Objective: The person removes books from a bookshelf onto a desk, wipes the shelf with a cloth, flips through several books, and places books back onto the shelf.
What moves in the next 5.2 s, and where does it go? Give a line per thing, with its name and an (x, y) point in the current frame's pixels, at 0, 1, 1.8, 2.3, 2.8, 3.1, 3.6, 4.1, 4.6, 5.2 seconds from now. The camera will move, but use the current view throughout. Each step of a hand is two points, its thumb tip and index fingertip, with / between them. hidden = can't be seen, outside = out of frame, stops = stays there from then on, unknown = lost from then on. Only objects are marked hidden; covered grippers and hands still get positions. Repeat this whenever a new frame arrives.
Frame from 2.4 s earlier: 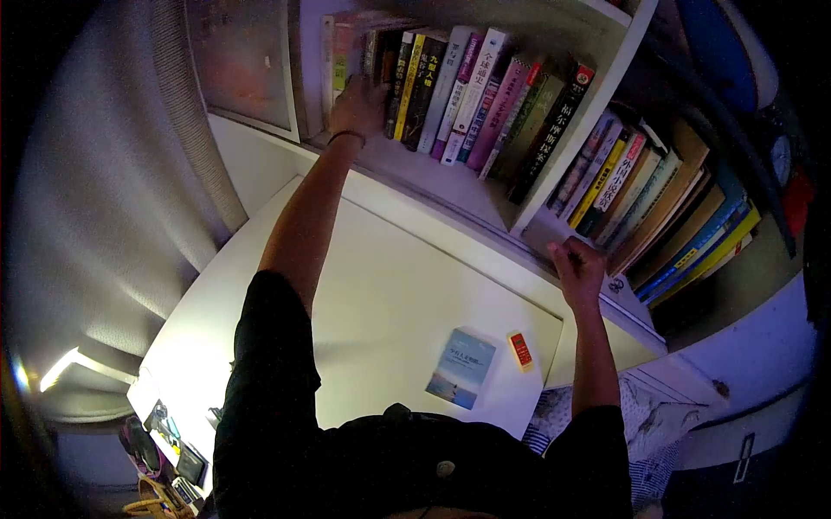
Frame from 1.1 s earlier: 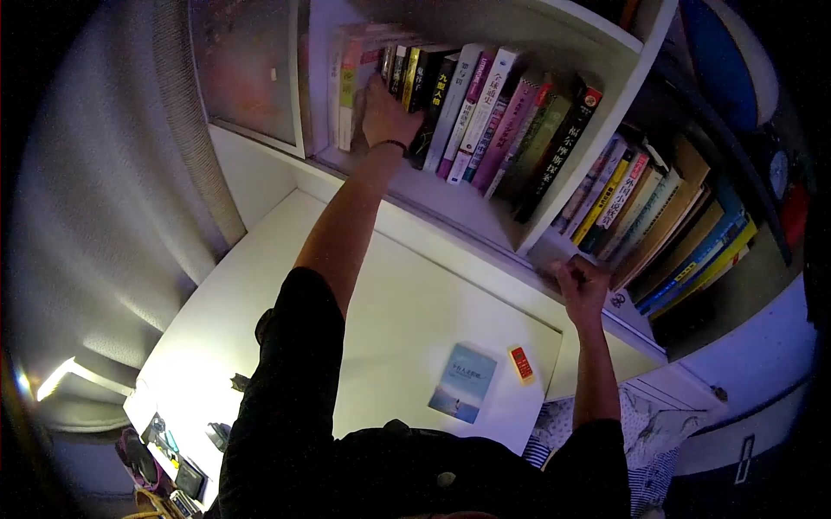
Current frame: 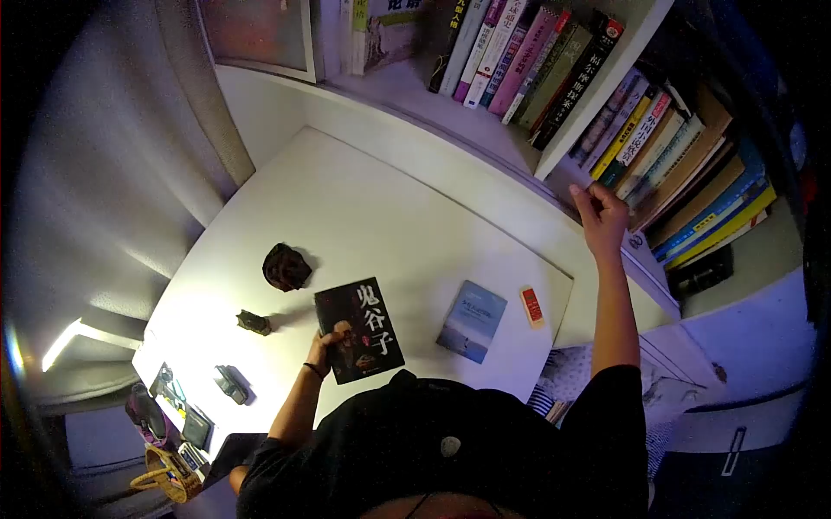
bunch of books with black portrait cover: (358, 330) (400, 325) stops
bunch of books with white Global History cover: (478, 47) (478, 33) (349, 96) (325, 311) (355, 328) (397, 324) stops
bunch of pink and green books with colorful cover: (532, 65) (532, 65) (532, 65) (532, 65) (532, 65) (532, 65) (532, 65) (542, 55) (531, 50) (532, 43)
left hand: (339, 333)/(343, 324) (500, 59)/(439, 3) (319, 120)/(272, 81) (292, 331)/(300, 325) (329, 334)/(316, 318) (325, 206)/(305, 178) (546, 92)/(492, 27) (539, 88)/(490, 26) (529, 79)/(493, 31) (509, 62)/(471, 32)
right hand: (575, 186)/(592, 207) (577, 191)/(590, 209) (579, 188)/(587, 202) (583, 186)/(590, 177) (580, 181)/(590, 175) (573, 189)/(582, 195) (578, 192)/(590, 210) stops

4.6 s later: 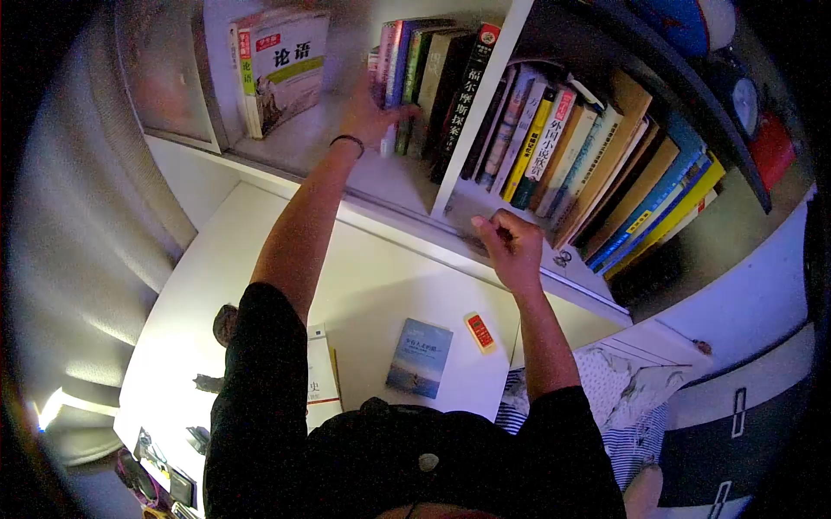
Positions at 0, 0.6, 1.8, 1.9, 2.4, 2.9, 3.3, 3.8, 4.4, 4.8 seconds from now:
bunch of pink and green books with colorful cover: (400, 84) (393, 76) (356, 294) (355, 299) (348, 300) stops
bunch of books with blue-black Sherlock Holmes cover: (458, 100) (458, 100) (458, 100) (458, 100) (458, 100) (462, 71) (375, 96) (256, 306) (341, 279) (418, 293)
left hand: (418, 111)/(378, 67) (395, 98)/(353, 74) (345, 273)/(338, 282) (333, 278)/(315, 281) (448, 134)/(393, 73) (457, 114)/(417, 78) (367, 99)/(346, 88) (230, 321)/(234, 323) (316, 282)/(323, 281) (257, 144)/(221, 125)

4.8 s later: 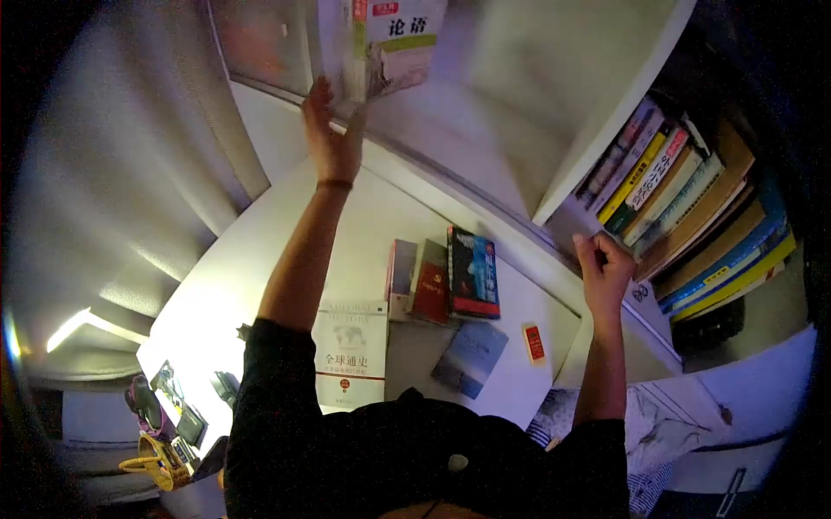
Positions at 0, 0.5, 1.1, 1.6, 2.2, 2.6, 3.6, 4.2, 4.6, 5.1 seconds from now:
bunch of books with white-green Analects cover: (393, 45) (420, 32) (267, 186) (431, 341) (501, 295) stops
dark brown cloth: (290, 284) (290, 284) (290, 284) (290, 284) (290, 284) (290, 284) (356, 115) (379, 102) (484, 171) (498, 163)
left hand: (365, 109)/(328, 81) (400, 63)/(365, 46) (213, 242)/(212, 218) (390, 341)/(375, 324) (308, 398)/(302, 388) (287, 344)/(280, 334) (371, 117)/(358, 104) (386, 103)/(395, 99) (483, 176)/(486, 172) (521, 182)/(513, 175)
right hand: (579, 236)/(595, 262) (580, 241)/(592, 261) (569, 257)/(585, 269) (453, 357)/(453, 329) (514, 317)/(515, 313) (516, 349)/(524, 338) (621, 301)/(623, 290) (615, 300)/(616, 293) (615, 293)/(615, 285) (608, 291)/(609, 282)

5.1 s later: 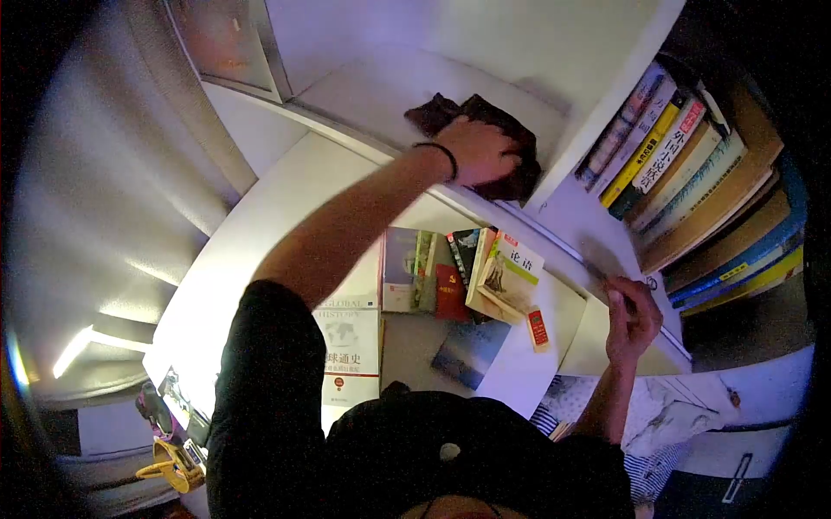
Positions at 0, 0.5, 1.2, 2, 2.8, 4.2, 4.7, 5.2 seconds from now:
dark brown cloth: (483, 143) (387, 62) (511, 144) (324, 114) (467, 151) (324, 107) (358, 139) (349, 136)
left hand: (510, 163)/(502, 155) (394, 68)/(402, 63) (523, 162)/(529, 160) (336, 115)/(344, 100) (470, 145)/(465, 137) (352, 87)/(352, 78) (375, 130)/(386, 118) (361, 118)/(366, 102)
right hand: (613, 290)/(614, 279) (615, 303)/(618, 298) (617, 297)/(617, 289) (619, 287)/(620, 278) (614, 279)/(613, 269) (609, 284)/(611, 272) (608, 275)/(609, 266) (607, 282)/(608, 273)

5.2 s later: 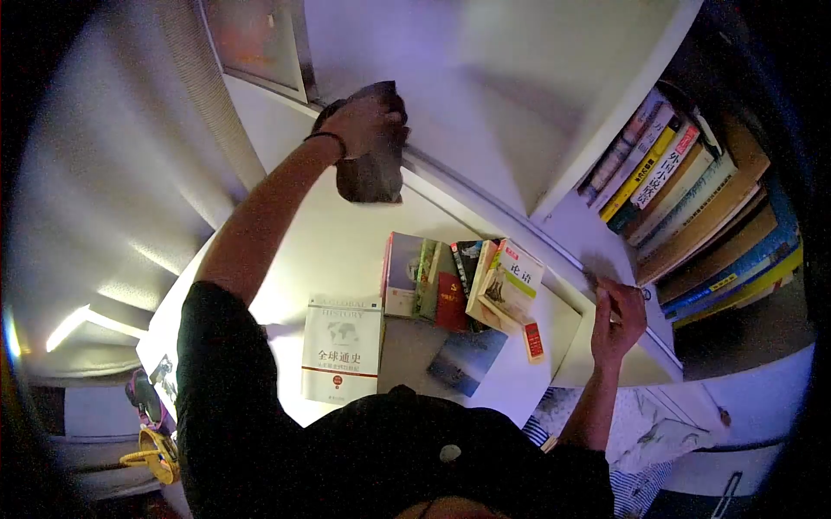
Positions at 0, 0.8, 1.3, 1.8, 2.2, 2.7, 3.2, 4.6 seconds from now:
dark brown cloth: (369, 140) (494, 219) (471, 188) (486, 186) (499, 170) (468, 122) (395, 95) (446, 179)
left hand: (382, 124)/(387, 110) (494, 222)/(507, 206) (507, 192)/(517, 177) (518, 197)/(517, 183) (533, 174)/(544, 161) (492, 107)/(488, 92) (418, 80)/(409, 75) (496, 205)/(489, 197)

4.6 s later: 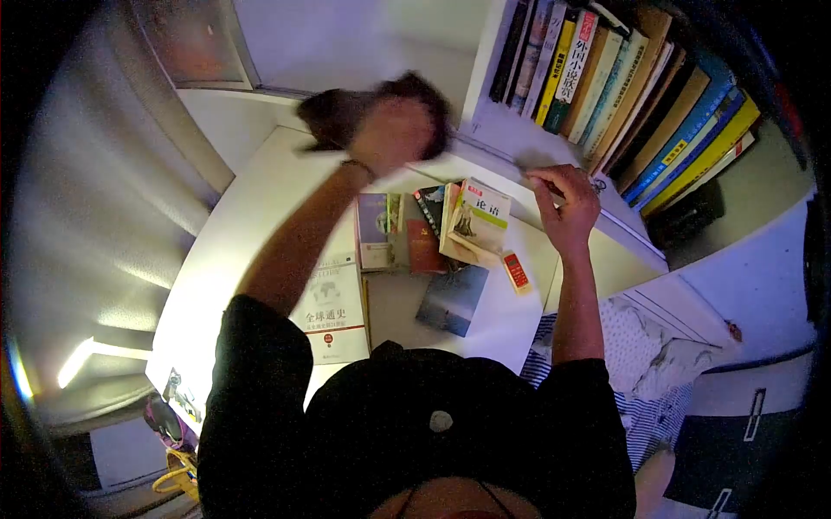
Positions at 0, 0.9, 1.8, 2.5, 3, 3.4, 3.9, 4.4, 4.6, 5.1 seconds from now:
dark brown cloth: (377, 117) (316, 106) (370, 64) (430, 76) (432, 108) (292, 115) (360, 117) (332, 92) (406, 147) (437, 298)
left hand: (425, 128)/(419, 125) (306, 85)/(299, 75) (375, 20)/(375, 27) (433, 65)/(433, 57) (455, 111)/(461, 105) (299, 98)/(306, 89) (368, 115)/(376, 99) (332, 92)/(336, 86) (397, 127)/(402, 120) (431, 290)/(450, 274)
right hand: (538, 181)/(536, 173) (548, 180)/(543, 174) (538, 184)/(537, 176) (535, 175)/(532, 167) (534, 179)/(532, 171) (540, 185)/(539, 177) (532, 181)/(529, 173) (531, 179)/(532, 172) (532, 183)/(535, 177) (437, 326)/(455, 285)

